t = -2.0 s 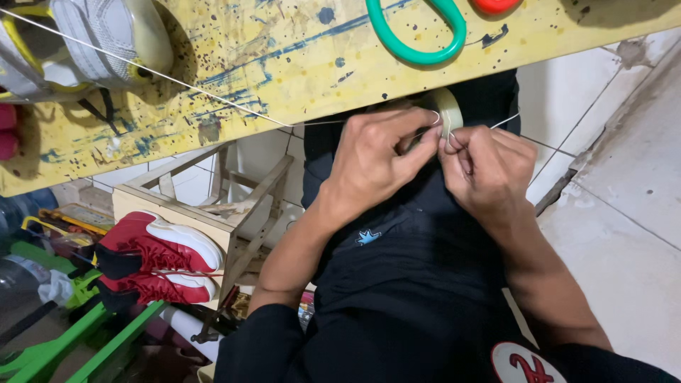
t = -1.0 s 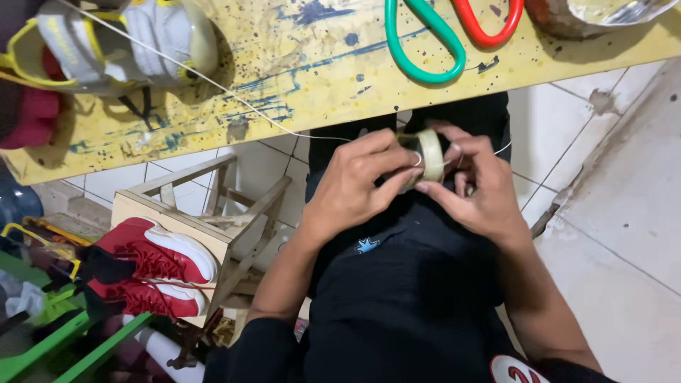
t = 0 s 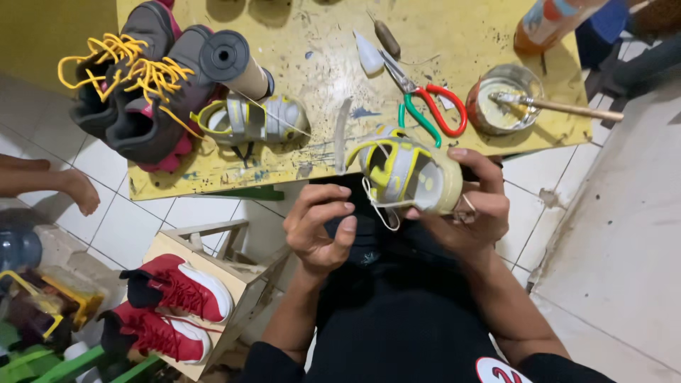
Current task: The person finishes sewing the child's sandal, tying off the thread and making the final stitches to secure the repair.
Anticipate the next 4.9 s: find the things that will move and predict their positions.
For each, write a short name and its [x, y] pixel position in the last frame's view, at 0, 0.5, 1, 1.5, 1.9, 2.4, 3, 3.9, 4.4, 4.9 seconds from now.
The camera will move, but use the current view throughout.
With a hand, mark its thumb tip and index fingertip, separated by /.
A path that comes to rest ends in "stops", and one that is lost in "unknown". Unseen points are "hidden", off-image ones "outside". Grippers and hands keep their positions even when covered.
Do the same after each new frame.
grey and yellow child's sandal: [410, 176] [392, 157] [384, 158] [395, 158] [398, 158] [400, 158] [400, 157] [422, 157] [427, 155] [427, 151]
white sewing thread: [370, 197] [329, 140] [375, 151] [389, 156] [395, 154] [399, 150] [400, 151] [425, 156] [436, 156] [433, 155]
wooden-handled awl: hidden hidden hidden [488, 195] [507, 217] [516, 225] [515, 226] [553, 219] [568, 198] [564, 179]
left hand: [353, 216]/[353, 206] [406, 199]/[401, 174] [396, 190]/[398, 175] [415, 189]/[417, 181] [409, 185]/[422, 178] [408, 183]/[422, 177] [408, 183]/[422, 177] [437, 187]/[454, 175] [454, 189]/[469, 174] [462, 180]/[471, 172]
right hand: [410, 206]/[446, 197] [407, 186]/[440, 182] [472, 161]/[507, 140] [500, 200]/[472, 157] [481, 183]/[464, 169] [473, 182]/[462, 176] [471, 186]/[459, 179] [511, 182]/[495, 174] [512, 189]/[500, 168] [513, 176]/[490, 131]

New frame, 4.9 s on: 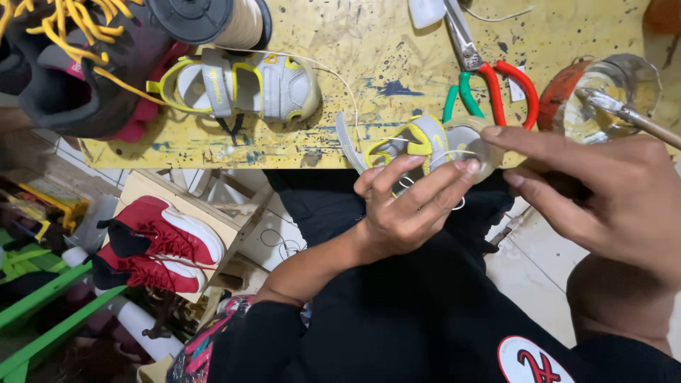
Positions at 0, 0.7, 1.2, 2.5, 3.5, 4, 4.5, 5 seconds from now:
grey and yellow child's sandal: [436, 149] [431, 147] [427, 145] [418, 171] [421, 139] [430, 135] [403, 137] [409, 146]
white sewing thread: [442, 153] [440, 153] [436, 150] [341, 139] [347, 119] [460, 144] [461, 156] [440, 156]
left hand: [466, 178]/[475, 172] [463, 178]/[471, 169] [454, 182]/[468, 165] [449, 237]/[457, 235] [471, 160]/[485, 112] [473, 157]/[453, 139] [413, 151]/[401, 167] [421, 164]/[410, 176]
right hand: [513, 177]/[497, 135] [500, 173]/[488, 143] [492, 167]/[486, 142] [501, 175]/[506, 180] [497, 136]/[497, 129] [562, 173]/[556, 170] [517, 184]/[506, 180] [518, 187]/[512, 180]

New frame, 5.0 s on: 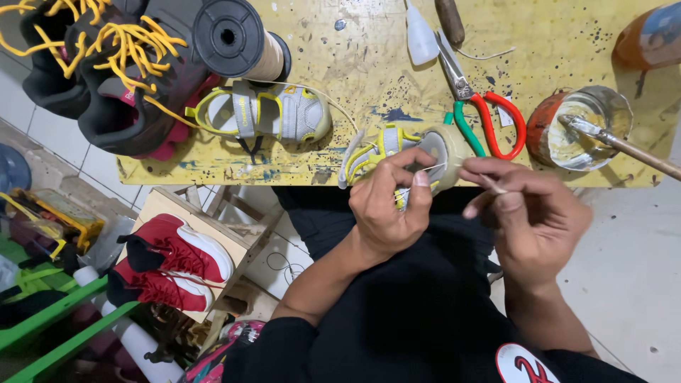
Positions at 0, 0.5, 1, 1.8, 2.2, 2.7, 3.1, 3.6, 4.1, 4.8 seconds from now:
grey and yellow child's sandal: [410, 157] [402, 161] [413, 215] [428, 215] [412, 213] [410, 214] [403, 217] [405, 214] [412, 213] [414, 212]
white sewing thread: [436, 166] [421, 165] [410, 196] [414, 198] [408, 194] [400, 187] [379, 185] [402, 182] [419, 186] [428, 188]
wooden-handled awl: hidden [535, 239] hidden hidden hidden [445, 203] [452, 208] [452, 215] hidden hidden
left hand: [420, 172]/[411, 184] [407, 172]/[400, 185] [400, 197]/[396, 217] [400, 199]/[401, 211] [398, 192]/[394, 203] [391, 179]/[396, 185] [354, 182]/[349, 204] [408, 196]/[408, 180] [417, 189]/[417, 186] [424, 188]/[426, 185]
right hand: [505, 191]/[500, 188] [489, 246]/[501, 188] [438, 181]/[433, 179] [451, 198]/[447, 217] [551, 244]/[543, 246] [413, 207]/[432, 175] [422, 197]/[439, 195] [415, 204]/[433, 196] [447, 197]/[447, 207] [422, 212]/[457, 197]

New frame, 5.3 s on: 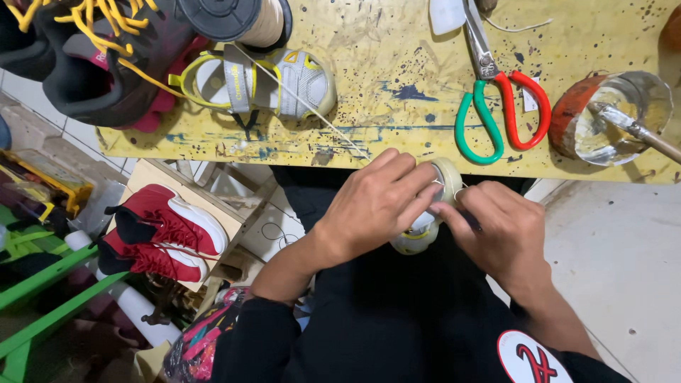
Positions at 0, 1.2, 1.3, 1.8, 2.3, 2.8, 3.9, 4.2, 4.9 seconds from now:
grey and yellow child's sandal: [426, 207] [428, 207] [428, 207] [424, 206] [419, 206] [411, 198] [401, 201] [393, 201] [392, 206]
white sewing thread: [438, 182] [432, 187] [431, 188] [434, 184] [427, 179] [434, 195] [389, 153] [384, 150] [372, 153]
left hand: [439, 185]/[432, 179] [436, 189]/[436, 181] [434, 190]/[434, 183] [429, 184]/[439, 183] [427, 185]/[429, 179] [386, 200]/[378, 189] [407, 239]/[402, 240] [405, 244]/[387, 245] [397, 234]/[381, 247]
right hand: [436, 204]/[461, 207] [432, 205]/[464, 215] [429, 205]/[464, 216] [426, 202]/[466, 216] [422, 208]/[462, 201] [423, 204]/[473, 232] [417, 236]/[457, 237] [413, 244]/[448, 239] [402, 244]/[430, 237]

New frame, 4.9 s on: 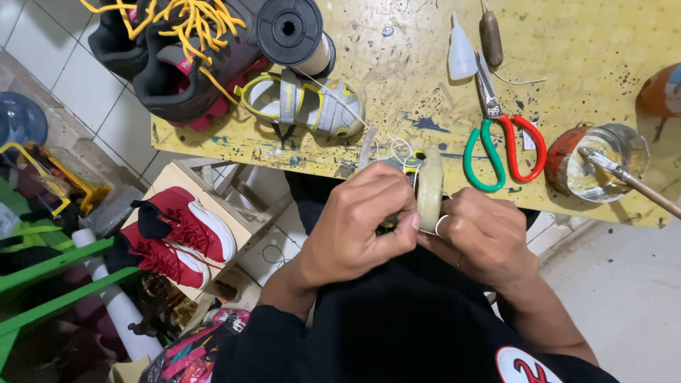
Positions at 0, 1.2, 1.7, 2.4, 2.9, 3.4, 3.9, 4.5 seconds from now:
grey and yellow child's sandal: [413, 194] [436, 212] [435, 213] [432, 213] [441, 174] [431, 182] [429, 175] [428, 177]
white sewing thread: [400, 151] [354, 155] [355, 158] [358, 163] [415, 147] [423, 147] [405, 137] [405, 137]
wooden-handled awl: hidden [495, 221] [491, 216] [495, 212] [504, 193] [531, 214] [514, 226] [533, 63]
left hand: [417, 211]/[402, 222] [445, 202]/[439, 176] [442, 195]/[439, 174] [442, 192]/[439, 168] [479, 234]/[454, 208] [452, 198]/[449, 165] [449, 199]/[440, 167] [443, 197]/[437, 170]
right hand: [418, 230]/[441, 228] [454, 203]/[461, 175] [455, 196]/[462, 173] [454, 193]/[461, 171] [462, 171]/[480, 148] [491, 200]/[489, 185] [531, 195]/[508, 186] [529, 76]/[541, 44]

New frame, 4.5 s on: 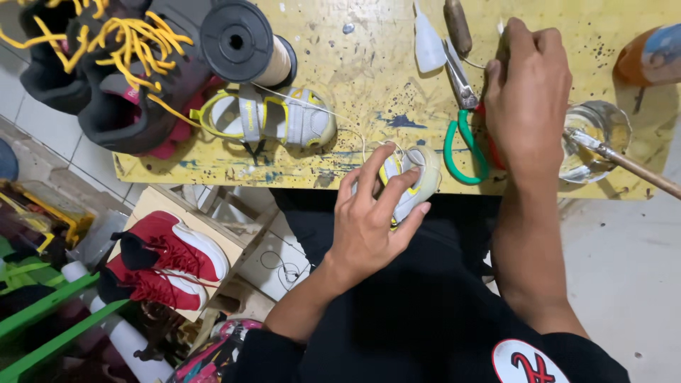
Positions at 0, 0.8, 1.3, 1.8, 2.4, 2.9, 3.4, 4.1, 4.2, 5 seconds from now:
wooden-handled awl: [503, 48] [505, 73] stops
wooden-handled awl: [458, 27] [511, 128] [480, 217] [487, 213] [488, 209] [489, 205] [490, 212] [491, 214] stops
left hand: [425, 202]/[416, 175] [421, 200]/[419, 175] [422, 199]/[418, 176] [425, 202]/[421, 179] [425, 202]/[421, 178] [425, 200]/[423, 178] [427, 200]/[427, 182] stops
right hand: [501, 62]/[510, 27] [494, 131]/[503, 124] [447, 201]/[447, 180] [451, 196]/[448, 180] [449, 199]/[448, 178] [458, 193]/[448, 185] [468, 203]/[451, 185] [462, 193]/[450, 182] stops

